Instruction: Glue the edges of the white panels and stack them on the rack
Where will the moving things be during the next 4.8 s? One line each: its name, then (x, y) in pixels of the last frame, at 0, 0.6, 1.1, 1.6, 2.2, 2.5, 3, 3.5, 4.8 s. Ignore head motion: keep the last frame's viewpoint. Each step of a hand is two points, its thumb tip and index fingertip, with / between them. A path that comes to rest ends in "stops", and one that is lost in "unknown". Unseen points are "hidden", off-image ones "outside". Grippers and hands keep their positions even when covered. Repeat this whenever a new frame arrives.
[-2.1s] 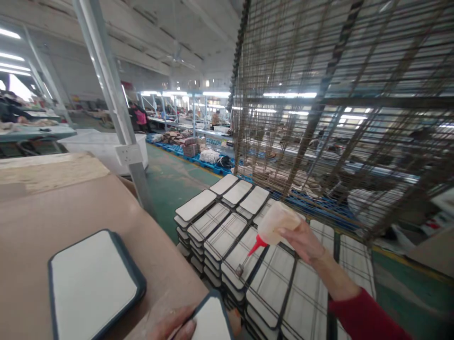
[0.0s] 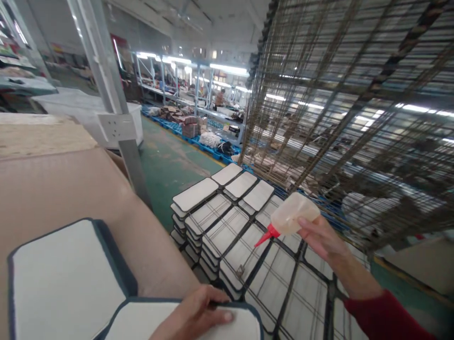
glue bottle with red nozzle: (291, 216) (322, 215) (327, 224) (335, 232) (337, 232) (339, 229) (337, 229) (335, 230) hidden
white panel with dark border: (184, 323) (200, 321) (219, 335) (225, 339) (212, 337) (196, 324) (182, 321) (182, 328) outside
right hand: (299, 217)/(291, 199) (344, 222)/(314, 194) (360, 232)/(314, 197) (367, 238)/(320, 206) (367, 240)/(328, 210) (358, 236)/(344, 211) (347, 237)/(337, 201) (346, 239)/(337, 203) unknown

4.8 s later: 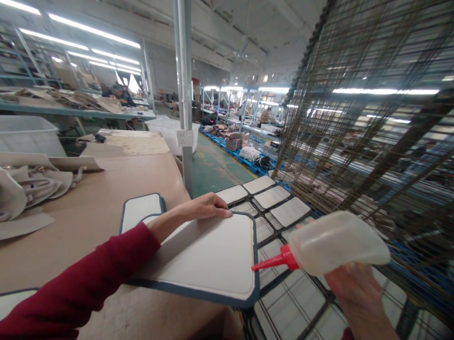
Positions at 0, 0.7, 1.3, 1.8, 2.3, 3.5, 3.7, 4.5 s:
glue bottle with red nozzle: hidden hidden hidden (334, 242) (325, 226) (308, 230) (308, 232) (305, 237)
white panel with dark border: (192, 255) (190, 246) (193, 247) (202, 248) (211, 253) (201, 263) (200, 264) (202, 258)
left hand: (235, 215)/(223, 221) (230, 207)/(220, 214) (227, 201)/(217, 207) (223, 198)/(213, 206) (220, 205)/(216, 213) (218, 206)/(213, 212) (217, 206)/(212, 211) (218, 200)/(211, 205)

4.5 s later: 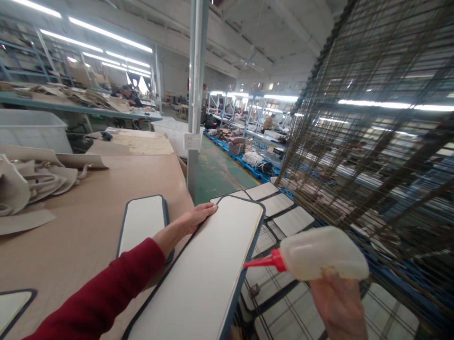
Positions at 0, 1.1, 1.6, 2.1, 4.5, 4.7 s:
glue bottle with red nozzle: (320, 256) (314, 247) (319, 253) (315, 257) (331, 275) (338, 282)
white panel with dark border: (206, 269) (210, 266) (210, 271) (209, 268) (218, 236) (220, 231)
left hand: (225, 207)/(217, 213) (223, 205)/(219, 209) (219, 206)/(220, 209) (215, 205)/(217, 207) (209, 194)/(215, 196) (207, 195)/(213, 196)
right hand: (323, 259)/(325, 237) (313, 250)/(320, 232) (311, 266)/(314, 264) (312, 275)/(301, 273) (324, 290)/(308, 285) (323, 296)/(320, 311)

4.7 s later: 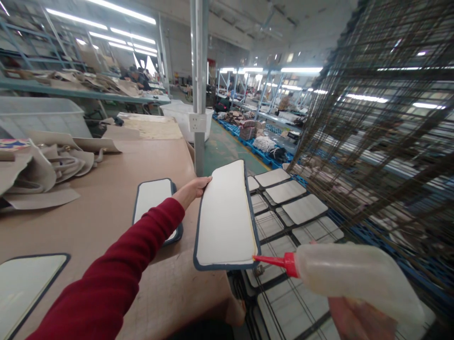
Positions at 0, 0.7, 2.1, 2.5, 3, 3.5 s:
glue bottle with red nozzle: (350, 277) (354, 288) (296, 242) (292, 240) (283, 244) (411, 239)
white panel with dark border: (226, 215) (236, 208) (268, 212) (271, 214) (257, 217) (226, 227)
left hand: (213, 179)/(219, 181) (217, 179)/(223, 180) (232, 212)/(238, 206) (214, 221)/(208, 212) (273, 198)/(270, 197) (252, 206)/(259, 201)
right hand: (332, 289)/(326, 302) (339, 292)/(347, 274) (311, 247)/(299, 237) (307, 243)/(295, 233) (299, 252)/(291, 242) (434, 249)/(424, 225)

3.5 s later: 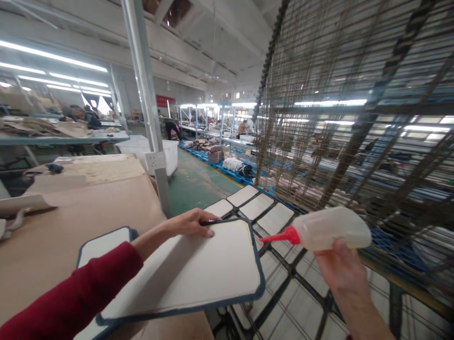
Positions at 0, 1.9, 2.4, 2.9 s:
glue bottle with red nozzle: (328, 230) (325, 252) hidden hidden
white panel with dark border: (192, 269) (165, 286) (166, 280) (165, 275)
left hand: (215, 236)/(224, 228) (197, 247)/(213, 239) (193, 241)/(209, 232) (190, 233)/(203, 225)
right hand: (337, 234)/(334, 215) (318, 259)/(316, 260) unknown

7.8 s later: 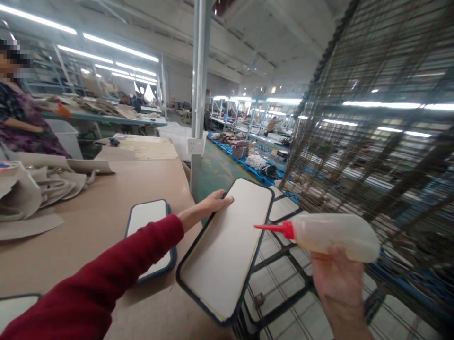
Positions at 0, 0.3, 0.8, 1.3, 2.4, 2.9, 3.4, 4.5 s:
glue bottle with red nozzle: (331, 236) (314, 225) (306, 242) (310, 229) (269, 255) (293, 250) (322, 243) hidden
white panel with dark border: (228, 246) (231, 250) (226, 257) (231, 251) (226, 246) (220, 242) (206, 233) (213, 246)
left hand: (237, 198)/(231, 195) (248, 203)/(240, 203) (240, 218)/(245, 210) (237, 215)/(244, 204) (230, 214)/(236, 203) (221, 212)/(227, 201) (206, 203)/(213, 192) (213, 219)/(229, 204)
right hand: (331, 238)/(331, 227) (311, 228)/(326, 218) (304, 249)/(320, 236) (303, 236)/(320, 228) (274, 254)/(287, 237) unknown

